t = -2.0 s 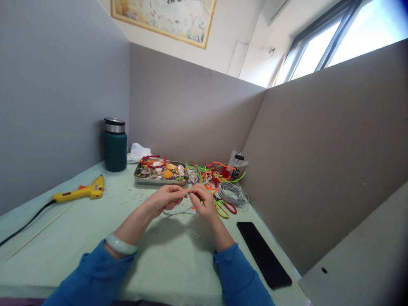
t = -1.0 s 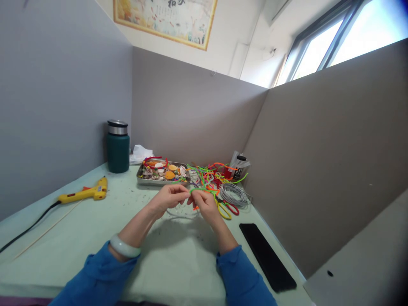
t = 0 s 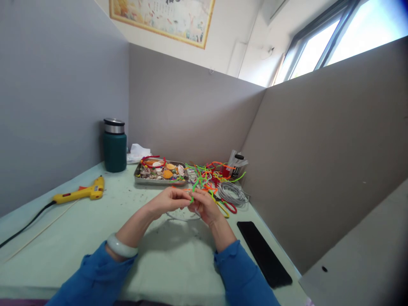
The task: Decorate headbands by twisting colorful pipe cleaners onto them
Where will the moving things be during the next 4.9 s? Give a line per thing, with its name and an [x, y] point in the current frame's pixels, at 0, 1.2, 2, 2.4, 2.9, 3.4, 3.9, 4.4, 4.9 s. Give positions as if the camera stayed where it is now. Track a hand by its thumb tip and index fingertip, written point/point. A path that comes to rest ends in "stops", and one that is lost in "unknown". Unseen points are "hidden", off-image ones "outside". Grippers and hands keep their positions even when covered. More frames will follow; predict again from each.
thin gray headband with orange trim: [182, 219] [183, 219] [184, 216] [183, 215] [180, 216] [180, 222] [181, 222] [180, 218] [178, 212]
green pipe cleaner: [197, 183] [201, 184] [216, 186] [220, 183] [218, 184] [213, 176] [216, 177] [219, 176] [225, 192]
left hand: [192, 203]/[193, 205] [192, 204]/[190, 209] [191, 197]/[192, 193] [191, 194]/[192, 195] [188, 189]/[187, 192] [188, 189]/[185, 194] [188, 189]/[182, 197] [188, 190]/[187, 195] [187, 188]/[184, 195]

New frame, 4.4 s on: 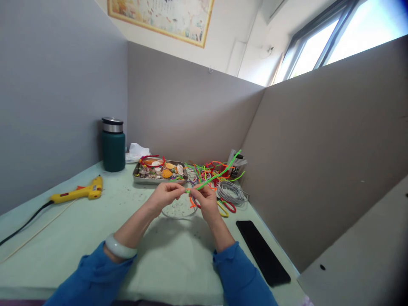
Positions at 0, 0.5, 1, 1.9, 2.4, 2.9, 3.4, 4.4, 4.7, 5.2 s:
thin gray headband with orange trim: [179, 218] [177, 212] [177, 213] [177, 213] [177, 213] [178, 211] [180, 205] [181, 213] stops
green pipe cleaner: [219, 175] [224, 191] [231, 199] [233, 202] [235, 206] [235, 208] [230, 188] [203, 177] [206, 174] [203, 174]

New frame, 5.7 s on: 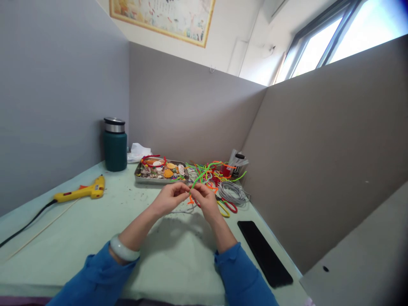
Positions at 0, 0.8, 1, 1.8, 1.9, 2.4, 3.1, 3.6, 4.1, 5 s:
green pipe cleaner: [205, 172] [215, 173] [208, 175] [218, 173] [217, 175] [221, 175] [225, 177] stops

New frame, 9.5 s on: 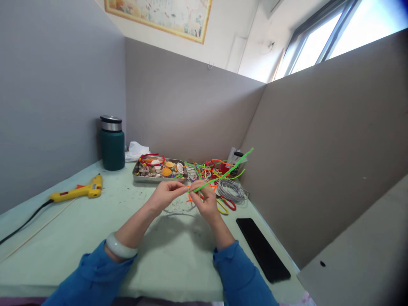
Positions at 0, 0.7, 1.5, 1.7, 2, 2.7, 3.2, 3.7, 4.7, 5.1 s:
green pipe cleaner: [224, 174] [226, 175] [209, 165] [204, 167] [212, 163] [207, 163] [203, 164] [205, 164] [184, 149] [186, 148]
left hand: [189, 187]/[188, 192] [188, 188]/[188, 191] [191, 195]/[192, 196] [191, 193]/[192, 197] [192, 196]/[189, 203] [191, 196]/[186, 204] [191, 195]/[187, 204] [191, 195]/[186, 204] [188, 188]/[186, 188] [187, 189]/[184, 189]

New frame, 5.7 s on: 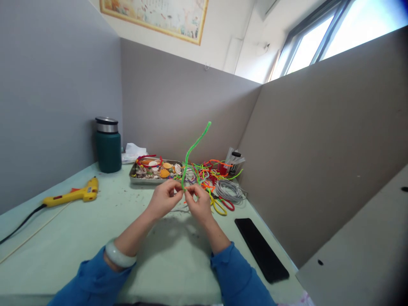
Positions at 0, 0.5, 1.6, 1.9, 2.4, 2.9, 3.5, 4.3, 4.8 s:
thin gray headband with orange trim: [179, 211] [181, 210] [180, 211] [180, 211] [179, 214] [179, 221] [180, 221] [180, 223] [179, 228]
green pipe cleaner: [189, 151] [183, 153] [187, 150] [186, 150] [185, 154] [210, 167] [205, 169] [217, 195] [226, 189]
left hand: [182, 191]/[182, 193] [181, 191]/[183, 193] [185, 189]/[184, 190] [183, 190]/[184, 190] [186, 189]/[185, 190] [190, 196]/[187, 201] [190, 196]/[190, 194] [184, 187]/[184, 187] [183, 186]/[182, 190]
right hand: [187, 192]/[185, 194] [188, 192]/[185, 194] [189, 191]/[185, 191] [189, 191]/[185, 192] [191, 189]/[185, 190] [191, 189]/[189, 190] [192, 187]/[191, 190] [193, 190]/[192, 186] [189, 193]/[187, 191]

